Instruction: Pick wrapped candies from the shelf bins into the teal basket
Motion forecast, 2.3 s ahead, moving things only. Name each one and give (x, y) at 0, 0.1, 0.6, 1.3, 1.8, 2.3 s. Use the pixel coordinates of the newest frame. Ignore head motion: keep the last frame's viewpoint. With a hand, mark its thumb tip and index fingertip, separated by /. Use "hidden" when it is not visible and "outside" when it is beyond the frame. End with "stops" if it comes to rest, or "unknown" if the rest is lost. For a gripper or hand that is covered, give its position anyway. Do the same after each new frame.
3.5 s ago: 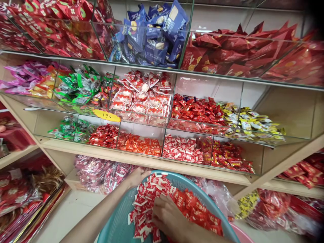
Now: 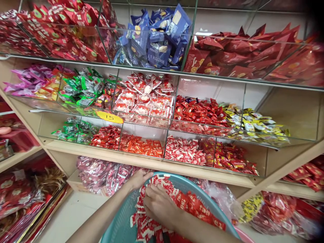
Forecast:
teal plastic basket: (170, 213) (170, 213) (169, 212) (171, 207) (171, 201) (170, 194)
handful of red-and-white wrapped candies: (149, 196) (149, 196) (148, 197) (184, 159) (190, 144) (183, 143)
right hand: (145, 204)/(148, 206) (145, 204)/(149, 207) (144, 206)/(147, 207) (176, 166)/(177, 168) (187, 139)/(185, 139) (178, 138)/(181, 139)

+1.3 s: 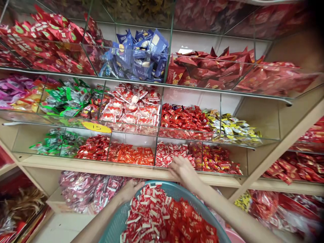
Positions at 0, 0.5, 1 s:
teal plastic basket: (164, 218) (164, 211) (162, 204)
handful of red-and-white wrapped candies: (175, 165) (181, 149) (174, 149)
right hand: (167, 173)/(168, 175) (177, 145)/(176, 145) (169, 145)/(172, 145)

